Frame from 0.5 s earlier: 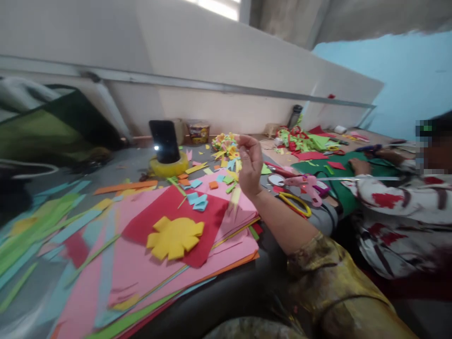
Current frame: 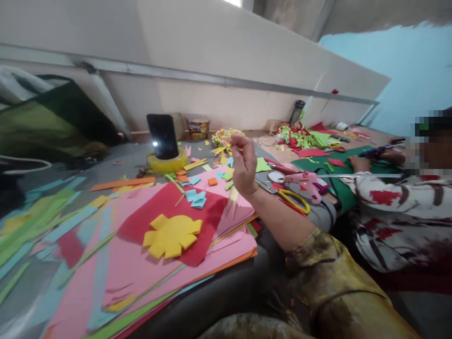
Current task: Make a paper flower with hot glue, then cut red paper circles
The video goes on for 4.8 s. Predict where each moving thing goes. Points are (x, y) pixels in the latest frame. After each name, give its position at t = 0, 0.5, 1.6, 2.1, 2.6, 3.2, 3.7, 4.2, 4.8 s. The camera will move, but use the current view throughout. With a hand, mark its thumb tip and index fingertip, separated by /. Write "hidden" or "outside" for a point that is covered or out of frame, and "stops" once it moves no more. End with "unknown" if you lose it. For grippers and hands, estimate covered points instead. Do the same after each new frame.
yellow paper flower: (172, 235) (172, 235) (165, 230) (163, 181) (166, 192) (162, 204) (158, 202) (95, 166) (166, 217)
right hand: (230, 147)/(228, 139) (218, 157)/(212, 151) (185, 188)/(185, 194) (178, 193)/(178, 175) (184, 194)/(180, 175) (181, 194)/(178, 179) (177, 197)/(177, 184) (187, 291)/(194, 274) (285, 157)/(295, 171)

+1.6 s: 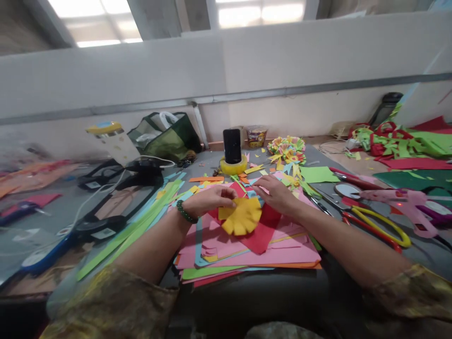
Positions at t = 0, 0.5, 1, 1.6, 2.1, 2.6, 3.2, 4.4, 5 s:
yellow paper flower: (240, 215) (244, 177) (244, 185) (241, 194) (239, 192) (208, 163) (241, 205) stops
pink hot glue gun: (403, 203) (403, 203) (403, 203) (403, 203) (403, 203) (403, 203) (403, 203) hidden (324, 211)
left hand: (237, 208)/(235, 202) (242, 186)/(235, 182) (248, 194)/(245, 187) (247, 197)/(246, 190) (246, 194)/(244, 185) (212, 167)/(213, 159) (246, 207)/(244, 195) (230, 219)/(231, 232) (237, 201)/(236, 195)
right hand: (252, 186)/(251, 192) (250, 188)/(249, 175) (254, 190)/(250, 175) (251, 190)/(248, 178) (249, 192)/(247, 182) (259, 265)/(260, 257) (372, 166)/(390, 184) unknown

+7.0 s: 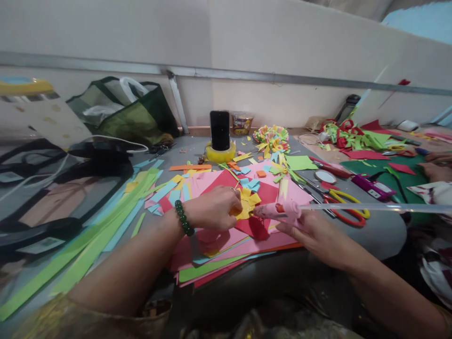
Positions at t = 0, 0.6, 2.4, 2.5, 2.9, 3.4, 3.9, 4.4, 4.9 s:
pink hot glue gun: (280, 211) (280, 210) (363, 182) (367, 184) stops
cream notched paper strip: (284, 186) (284, 186) (284, 186) (284, 186) (282, 183) (299, 168) (286, 168) (261, 212) (261, 212)
left hand: (228, 218)/(227, 223) (229, 218)/(227, 221) (227, 216)/(229, 223) (227, 216)/(229, 223) (228, 216)/(227, 220) (225, 217)/(226, 218) (229, 217)/(230, 225) (230, 215)/(236, 214) (229, 218)/(249, 214)
right hand: (273, 219)/(293, 238) (275, 219)/(292, 235) (355, 191)/(375, 202) (352, 186)/(359, 197) (272, 190)/(288, 196) (298, 172)/(307, 183) (294, 174)/(291, 172) (266, 210)/(274, 209) (264, 211)/(270, 208)

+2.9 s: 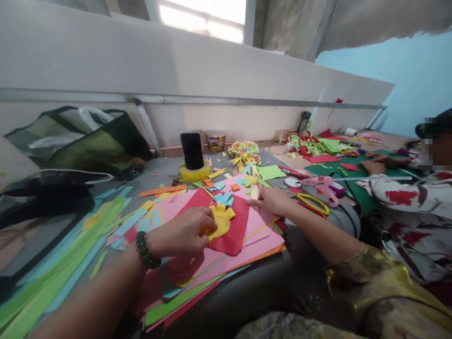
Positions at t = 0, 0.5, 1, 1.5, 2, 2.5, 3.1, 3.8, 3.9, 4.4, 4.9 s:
cream notched paper strip: (254, 194) (266, 179) (251, 181) (234, 227) (235, 227) (235, 227) (235, 227) (234, 227) (234, 227) (230, 227) (238, 229)
left hand: (202, 237)/(200, 242) (200, 239)/(199, 240) (203, 238)/(204, 246) (205, 236)/(212, 233) (205, 239)/(225, 231) (207, 239)/(221, 238) (206, 238)/(221, 237) (204, 239)/(216, 240) (205, 239)/(218, 239) (207, 239)/(219, 235) (206, 239)/(222, 234)
right hand: (247, 202)/(262, 206) (266, 182)/(276, 191) (258, 187)/(258, 184) (240, 224)/(247, 221) (239, 225)/(244, 221) (239, 225)/(243, 222) (235, 227)/(237, 229) (236, 228)/(236, 231) (237, 228)/(233, 229) (235, 225)/(229, 230) (248, 224)/(240, 232)

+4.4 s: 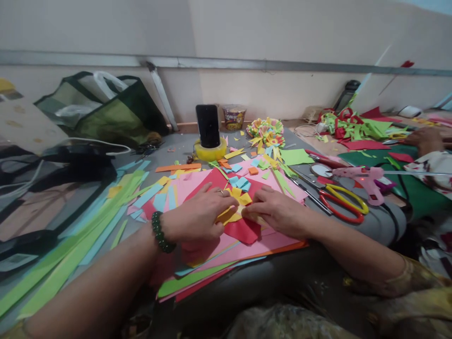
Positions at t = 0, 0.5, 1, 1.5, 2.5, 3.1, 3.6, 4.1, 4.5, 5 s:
pink hot glue gun: (364, 178) (364, 178) (364, 178) (364, 178) (393, 172) (293, 225) (263, 217) (266, 215) (267, 219) (267, 221)
cream notched paper strip: (245, 214) (253, 217) (243, 211) (256, 216) (254, 216) (249, 215) (241, 213) (241, 216) (239, 213) (240, 211)
left hand: (220, 222)/(232, 219) (219, 222)/(236, 219) (217, 223)/(230, 225) (214, 221)/(224, 225) (212, 218)/(224, 215) (213, 214)/(233, 192) (217, 218)/(237, 180) (220, 219)/(238, 180) stops
right hand: (250, 211)/(243, 215) (266, 213)/(256, 219) (252, 216)/(244, 218) (283, 196)/(273, 200) (364, 169)/(374, 177) (279, 234)/(267, 232) (253, 228)/(239, 215) (254, 228)/(241, 216) (254, 229)/(249, 225) (256, 232)/(246, 224)

